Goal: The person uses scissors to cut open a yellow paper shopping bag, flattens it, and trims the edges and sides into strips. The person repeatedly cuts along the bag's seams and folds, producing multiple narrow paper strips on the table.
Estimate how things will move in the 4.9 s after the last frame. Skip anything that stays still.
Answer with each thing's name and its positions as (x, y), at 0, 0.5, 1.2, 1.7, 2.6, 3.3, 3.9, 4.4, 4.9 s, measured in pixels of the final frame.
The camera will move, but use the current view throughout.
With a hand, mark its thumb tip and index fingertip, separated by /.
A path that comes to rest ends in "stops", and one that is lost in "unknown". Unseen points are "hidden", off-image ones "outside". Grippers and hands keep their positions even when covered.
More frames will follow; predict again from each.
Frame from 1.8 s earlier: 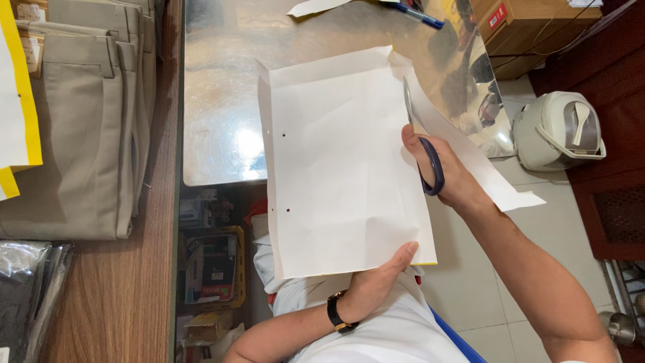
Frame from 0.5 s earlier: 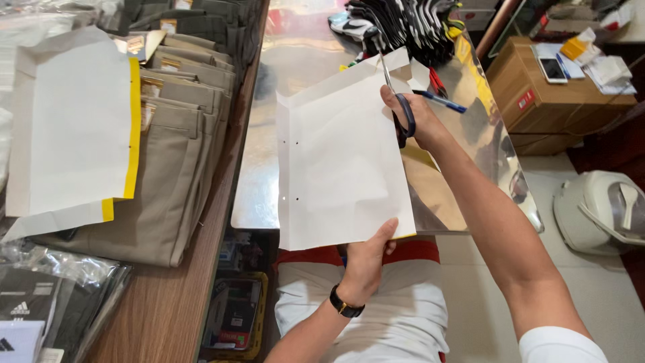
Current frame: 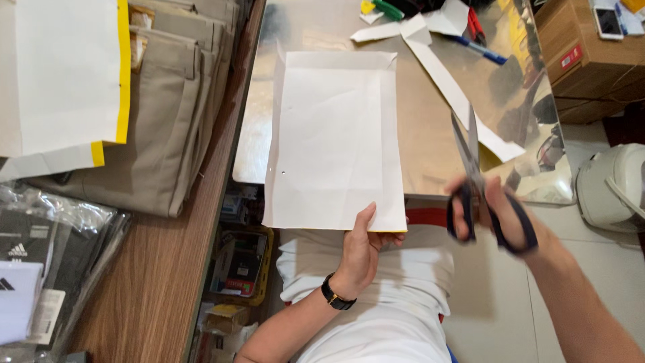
scissors with dark blue handles: (477, 187) (428, 282) (428, 262) (426, 265) (434, 247) (427, 235) (432, 215) (432, 206) (437, 187)
white paper bag panel with punched holes: (336, 143) (356, 154) (365, 154) (364, 161) (375, 172) (368, 179) (374, 191) (374, 193) (377, 189)
long white paper strip with yellow edge: hidden hidden hidden hidden (438, 189) (432, 180) (442, 174) (443, 174) (448, 163)
left hand: (366, 205)/(390, 207) (394, 224)/(394, 218) (403, 222)/(405, 218) (403, 226)/(406, 221) (415, 246)/(413, 243) (411, 249)/(413, 245) (421, 266)/(420, 268) (424, 274)/(423, 269) (429, 276)/(428, 271)
right hand: (498, 181)/(450, 196) (424, 292)/(411, 276) (417, 269)/(409, 255) (416, 270)/(408, 269) (426, 242)/(421, 271) (416, 228)/(425, 262) (422, 209)/(424, 229) (426, 201)/(420, 213) (429, 178)/(427, 203)

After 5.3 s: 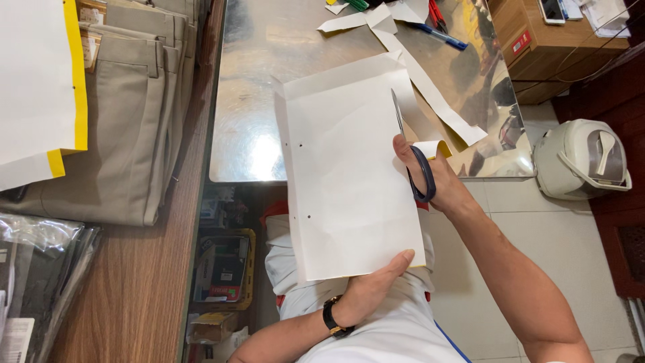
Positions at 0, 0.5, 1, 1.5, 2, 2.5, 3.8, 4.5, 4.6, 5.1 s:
scissors with dark blue handles: (407, 145) (402, 115) (389, 92) (414, 157) (496, 164) (472, 125) (437, 79) (469, 100) (478, 93) (470, 158)
white paper bag panel with punched holes: (350, 169) (347, 170) (343, 170) (298, 113) stops
long white paper strip with end tab: (425, 86) (425, 86) (425, 86) (425, 86) (425, 86) (425, 86) (425, 86) (425, 86) (423, 74) (409, 52)
long white paper strip with yellow edge: (421, 126) (416, 98) (413, 82) (407, 34) (369, 39) (423, 11) (325, 58) (260, 113) stops
left hand: (411, 257)/(409, 256) (408, 257)/(408, 257) (401, 254)/(398, 249) (368, 216)/(403, 236) (410, 24)/(398, 12) (398, 28)/(412, 5) (343, 51)/(353, 31) (413, 101)/(402, 124) (421, 100)/(410, 123) (403, 118)/(409, 90)
right hand: (396, 135)/(411, 176) (388, 103)/(404, 148) (375, 84)/(396, 126) (421, 158)/(391, 171) (498, 181)/(464, 162) (487, 121)/(436, 137) (443, 61)/(419, 88) (448, 122)/(456, 105) (451, 117)/(458, 101) (466, 167)/(450, 158)

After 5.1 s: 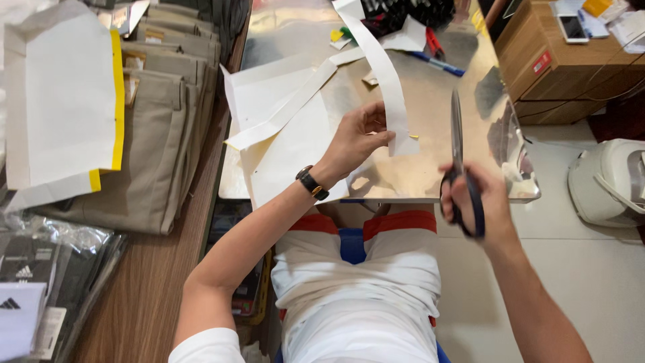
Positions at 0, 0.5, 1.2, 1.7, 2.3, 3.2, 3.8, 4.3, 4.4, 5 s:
scissors with dark blue handles: (460, 169) (406, 251) (408, 267) (407, 266) (412, 266) (418, 266) (417, 265) (417, 265) stops
long white paper strip with end tab: (386, 76) (366, 141) (364, 160) (366, 161) (379, 167) (386, 178) (390, 180) (395, 184) (397, 185) (401, 200)
left hand: (394, 133)/(399, 109) (382, 199)/(371, 167) (387, 224)/(384, 207) (388, 228)/(387, 211) (390, 227)/(392, 213) (402, 251)/(399, 219) (401, 234)/(401, 211) (405, 247)/(403, 219) (407, 254)/(405, 222) (403, 226)/(405, 205)
right hand: (453, 177)/(442, 171) (395, 259)/(392, 249) (399, 274)/(394, 268) (398, 274)/(395, 278) (399, 271)/(399, 275) (405, 268)/(399, 268) (406, 266)/(398, 268) (408, 265)/(397, 264) (412, 260)/(398, 255) (410, 260)/(403, 256)

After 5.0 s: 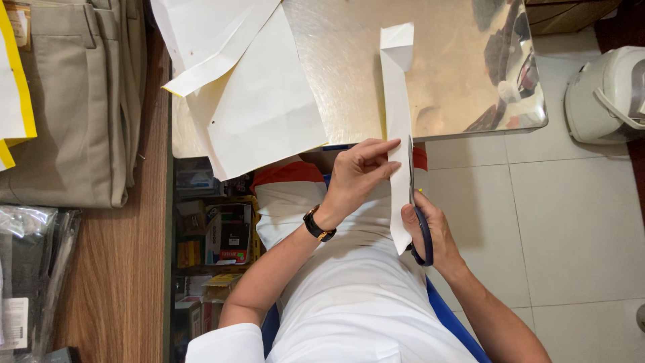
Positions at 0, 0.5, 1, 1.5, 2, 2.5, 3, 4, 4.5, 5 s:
scissors with dark blue handles: (414, 202) (415, 195) (414, 180) (422, 92) (413, 59) (407, 60) (414, 51) (478, 51) (495, 57) (460, 141)
long white paper strip with end tab: (398, 136) (400, 151) (398, 153) (406, 72) (395, 61) (387, 62) (394, 74) (259, 46) (254, 41) (245, 53)
long white paper strip with yellow edge: (230, 53) (230, 53) (230, 53) (230, 53) (230, 53) (230, 53) (230, 53) (230, 53) (212, 9) (215, 30)
left hand: (398, 165)/(401, 140) (398, 182)/(399, 158) (395, 169)/(399, 146) (402, 51)/(404, 16) (394, 38)/outside outside outside outside outside outside
right hand: (404, 203)/(396, 197) (402, 196)/(394, 188) (401, 184)/(394, 186) (405, 90)/(393, 93) (401, 53)/(384, 73) (396, 62)/(382, 85) (402, 51)/(386, 76) (477, 55)/(448, 61) (474, 68)/(461, 69) (434, 153)/(451, 136)

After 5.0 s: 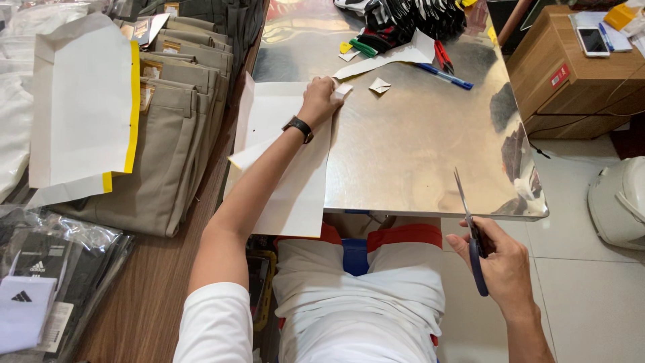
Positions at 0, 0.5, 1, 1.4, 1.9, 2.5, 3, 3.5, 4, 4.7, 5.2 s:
scissors with dark blue handles: (472, 230) (486, 226) (495, 219) (470, 219) (426, 267) (408, 287) (409, 298) (410, 300) (412, 295) (417, 289) (421, 283)
long white paper strip with end tab: (297, 146) (352, 124) (417, 177) stops
long white paper strip with yellow edge: (282, 134) (336, 125) (412, 170) stops
torn white paper piece with one wide end: (393, 55) (393, 55) (393, 55) (398, 56) (346, 175) (350, 198) (366, 206) (370, 210) (379, 218) (385, 225) (399, 232)
left hand: (342, 99)/(335, 86) (400, 67)/(400, 59) (380, 57)/(367, 58) (365, 71)/(358, 65) (355, 197)/(348, 175) (373, 239)/(362, 209) (390, 268)/(384, 236) (392, 278)/(387, 245) (394, 274)/(392, 246) (397, 266)/(397, 242) (401, 265)/(400, 240)
right hand: (448, 238)/(464, 225) (461, 233)/(476, 221) (471, 224)/(486, 213) (445, 226)/(460, 210) (420, 276)/(410, 269) (406, 293)/(393, 288) (400, 304)/(390, 296) (398, 301)/(396, 307) (400, 296)/(395, 300) (404, 290)/(397, 291) (408, 286)/(397, 267)

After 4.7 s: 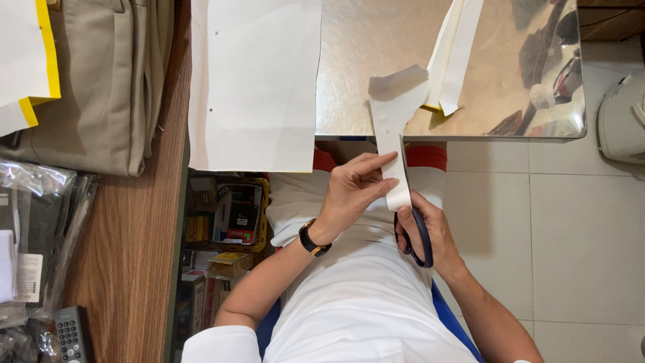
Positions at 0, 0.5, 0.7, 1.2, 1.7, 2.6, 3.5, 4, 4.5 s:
scissors with dark blue handles: (412, 205) (419, 198) (416, 193) (418, 192) (421, 184) (447, 126) (448, 124) (465, 126) (529, 185)
torn white paper piece with one wide end: (391, 131) (407, 140) (402, 139) (404, 162) (403, 191) (390, 176) (391, 175) (373, 141) (360, 141)
left hand: (395, 181)/(396, 154) (399, 179)/(400, 152) (400, 176)/(400, 144) (398, 158)/(400, 126) (401, 169)/(399, 126) (381, 158)/(385, 140) (374, 148)/(379, 136) (332, 107)/(337, 106) (233, 67)/(243, 62)
right hand: (400, 206)/(390, 207) (405, 202)/(393, 182) (403, 197)/(391, 188) (404, 197)/(394, 188) (406, 188)/(401, 181) (383, 145)/(421, 123) (394, 141)/(421, 122) (404, 144)/(437, 123) (466, 185)/(499, 172)

